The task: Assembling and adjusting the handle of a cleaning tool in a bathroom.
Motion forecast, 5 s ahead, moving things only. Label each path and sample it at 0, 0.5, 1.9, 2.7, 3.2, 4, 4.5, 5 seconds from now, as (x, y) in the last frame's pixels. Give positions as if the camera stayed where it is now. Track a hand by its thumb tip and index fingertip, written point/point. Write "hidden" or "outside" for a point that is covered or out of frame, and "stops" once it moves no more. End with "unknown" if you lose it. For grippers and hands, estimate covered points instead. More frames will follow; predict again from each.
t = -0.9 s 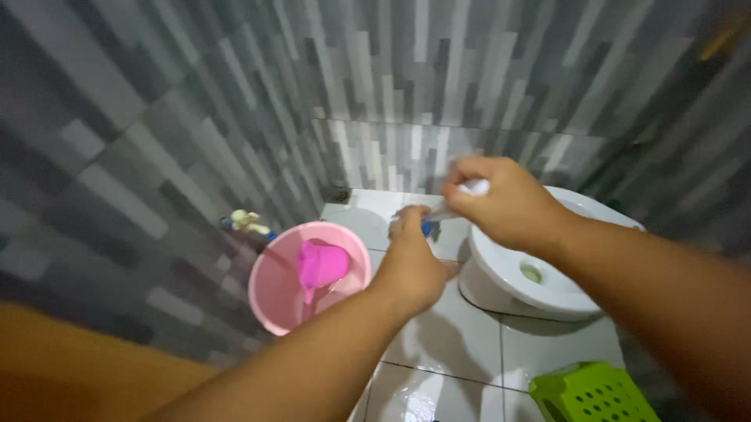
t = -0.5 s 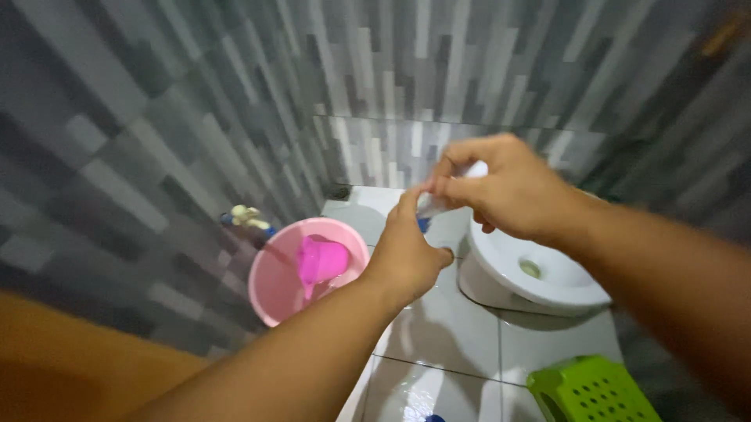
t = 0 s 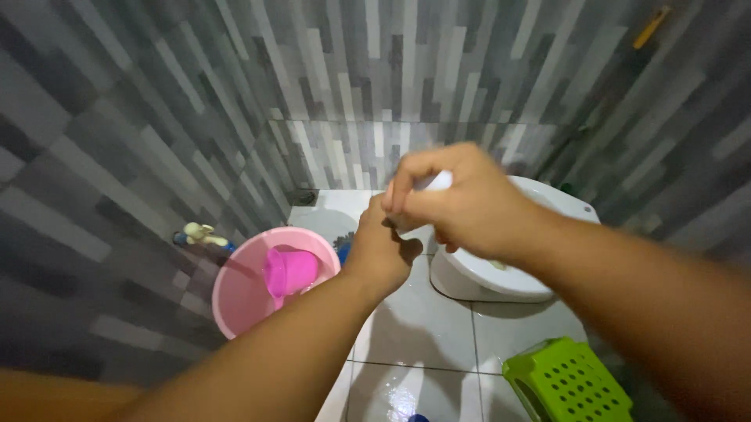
spin mop with white and grey handle: (405, 219) (377, 213) (386, 288) outside outside (551, 362) (434, 343) (539, 323)
left hand: (413, 243)/(409, 203) (406, 226)/(392, 177) (414, 301)/(417, 277) outside outside/(550, 398) (541, 373)/(520, 336) (429, 345)/(412, 320) (513, 330)/(486, 316)
right hand: (396, 205)/(400, 212) (370, 196)/(371, 201) (388, 322)/(389, 317) unknown

